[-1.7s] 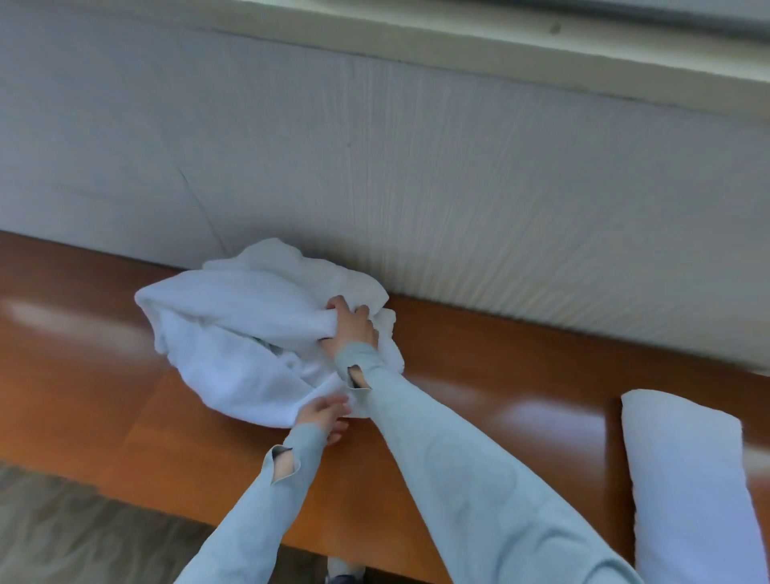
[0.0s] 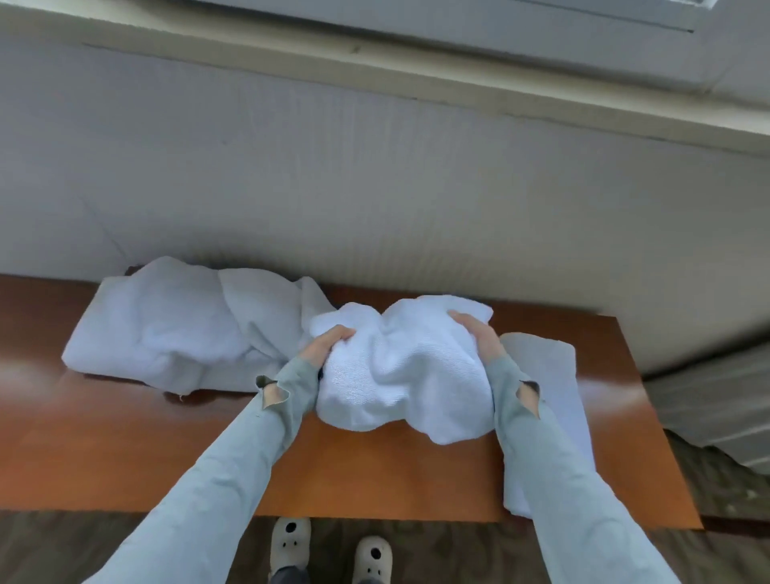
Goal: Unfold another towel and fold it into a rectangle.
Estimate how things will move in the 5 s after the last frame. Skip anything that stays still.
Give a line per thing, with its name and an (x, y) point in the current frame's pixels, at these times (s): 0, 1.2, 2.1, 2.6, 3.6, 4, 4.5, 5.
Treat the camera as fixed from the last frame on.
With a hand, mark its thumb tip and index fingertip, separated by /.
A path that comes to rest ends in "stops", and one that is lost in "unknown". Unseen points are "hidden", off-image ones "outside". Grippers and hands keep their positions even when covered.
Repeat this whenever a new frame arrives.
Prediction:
large white towel: (391, 359) (368, 358) (350, 372) (338, 375) (345, 381) (360, 359) (420, 140) (460, 119)
left hand: (364, 327)/(363, 348) (388, 400)/(361, 367) (345, 337)/(333, 335) (323, 334)/(319, 336) (308, 376)/(291, 336) (286, 313)/(278, 296) outside outside
right hand: (446, 307)/(428, 320) (394, 376)/(389, 366) (347, 371)/(372, 329) (339, 355)/(350, 359) (353, 298)/(356, 297) (388, 282)/(406, 261) outside outside

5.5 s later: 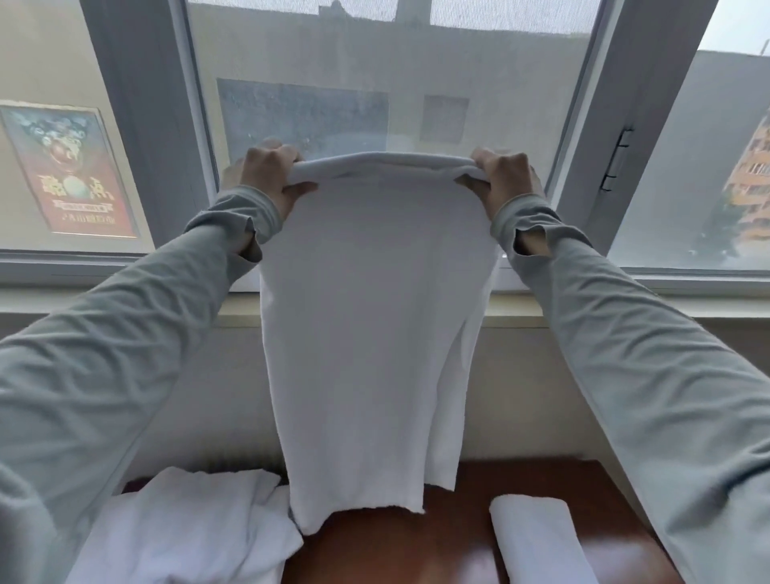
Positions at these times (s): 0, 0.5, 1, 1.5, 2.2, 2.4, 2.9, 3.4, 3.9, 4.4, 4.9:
large white towel: (373, 331) (378, 401) (380, 583) outside outside (373, 575) (367, 566) outside outside (376, 569) (382, 571)
folded white towel: (543, 548) (543, 548) (543, 548) (543, 548) (543, 548) (543, 548) (543, 548) (543, 548) (543, 548) (543, 548) outside
left hand: (314, 178)/(297, 167) (330, 344)/(314, 337) outside outside outside/(351, 558) (350, 581)/(348, 569) (316, 567)/(304, 569) outside outside outside outside
right hand: (451, 170)/(475, 171) (446, 317)/(473, 321) outside outside outside/(358, 579) (353, 559)/(352, 554) outside outside outside (403, 582)/outside outside/(510, 583)

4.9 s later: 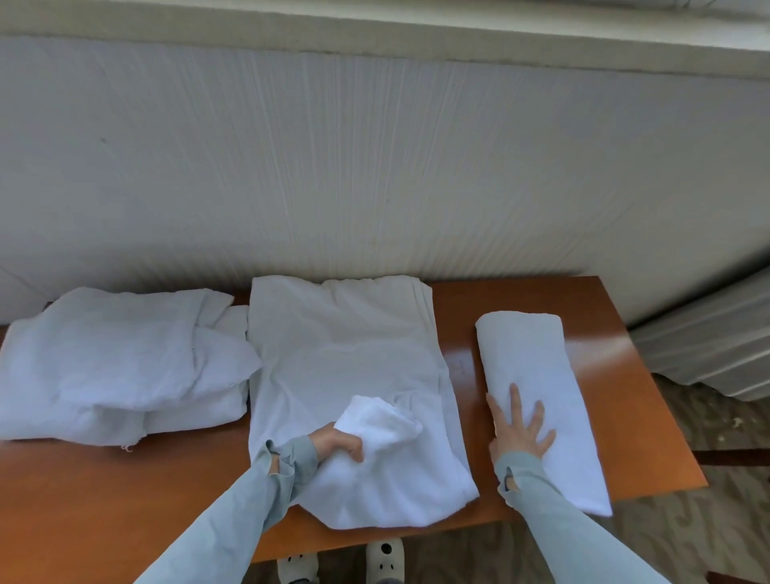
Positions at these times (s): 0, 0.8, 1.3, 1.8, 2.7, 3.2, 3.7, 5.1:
large white towel: (355, 397) (375, 383) (357, 387) (395, 347) (428, 295) (434, 380) (458, 371) (434, 383)
folded white towel: (541, 409) (578, 379) (565, 307) stops
left hand: (364, 460)/(381, 441) (447, 434)/(443, 417) (390, 481)/(391, 456) (301, 384)/(293, 407) (329, 328)/(311, 309) unknown
right hand: (503, 441)/(492, 391) (510, 400)/(521, 385) unknown

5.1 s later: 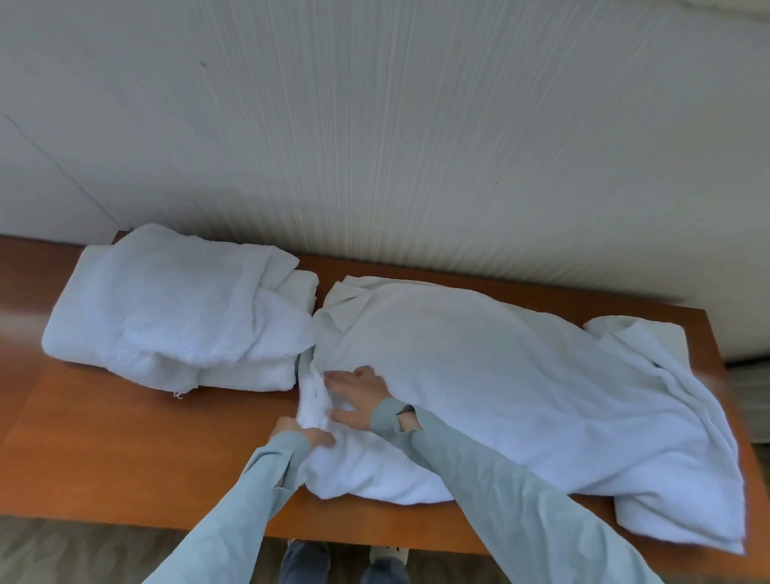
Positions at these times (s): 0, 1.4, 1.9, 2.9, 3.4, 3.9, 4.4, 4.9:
large white towel: (499, 397) (494, 397) (496, 392) (502, 397) (545, 397) (548, 397) (551, 403) (510, 405)
left hand: (335, 438)/(302, 428) (335, 298)/(314, 284) (353, 416)/(296, 394) (335, 420)/(308, 396) (461, 446)/(457, 414) (491, 482)/(485, 441) (412, 320)/(358, 321) (407, 335)/(357, 315)
right hand: (329, 410)/(325, 382) (384, 409)/(367, 397) (324, 347)/(347, 325) (300, 362)/(337, 322) (457, 313)/(461, 311) (464, 337)/(491, 326) (428, 340)/(413, 329) (506, 344)/(529, 300)

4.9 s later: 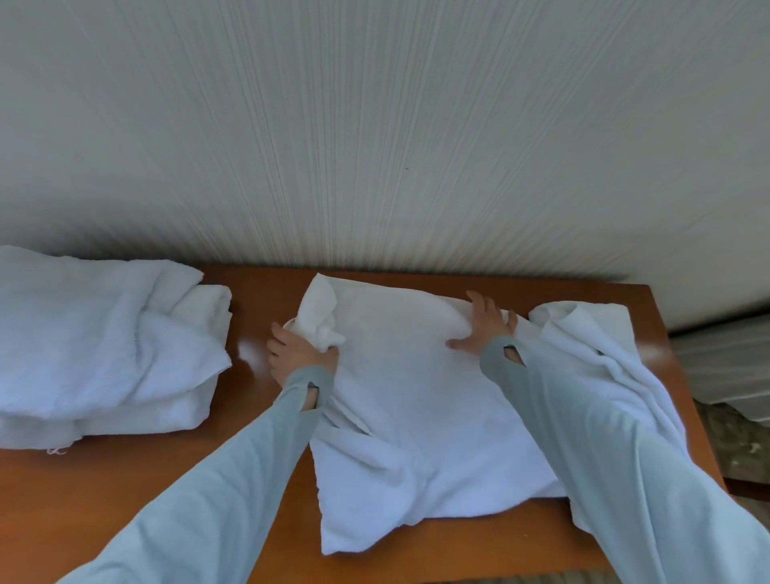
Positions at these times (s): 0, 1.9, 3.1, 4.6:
large white towel: (457, 409) (434, 426) (421, 422) (406, 427)
left hand: (336, 346)/(277, 329) (262, 430)/(253, 410) (266, 426)/(246, 459) (250, 452)/(236, 458)
right hand: (449, 343)/(470, 292) (374, 381)/(372, 384) (271, 362)/(275, 353) (223, 388)/(254, 389)

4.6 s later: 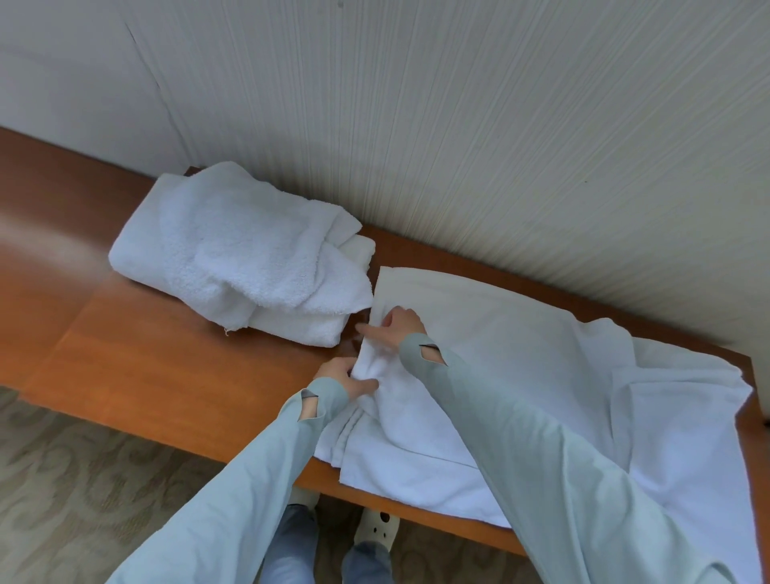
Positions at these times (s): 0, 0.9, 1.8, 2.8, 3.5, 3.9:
large white towel: (511, 403) (517, 398) (521, 389) (501, 390) (483, 377) (450, 367)
left hand: (378, 381)/(369, 381) (383, 406)/(359, 391) (405, 397)/(393, 367) (409, 385)/(377, 382) (402, 326)/(381, 322) (459, 386)/(445, 345)
right hand: (360, 324)/(382, 333) (366, 310)/(398, 294) (455, 276)/(470, 257) (454, 343)/(491, 307) (572, 389)/(567, 348) (555, 389)/(535, 378)

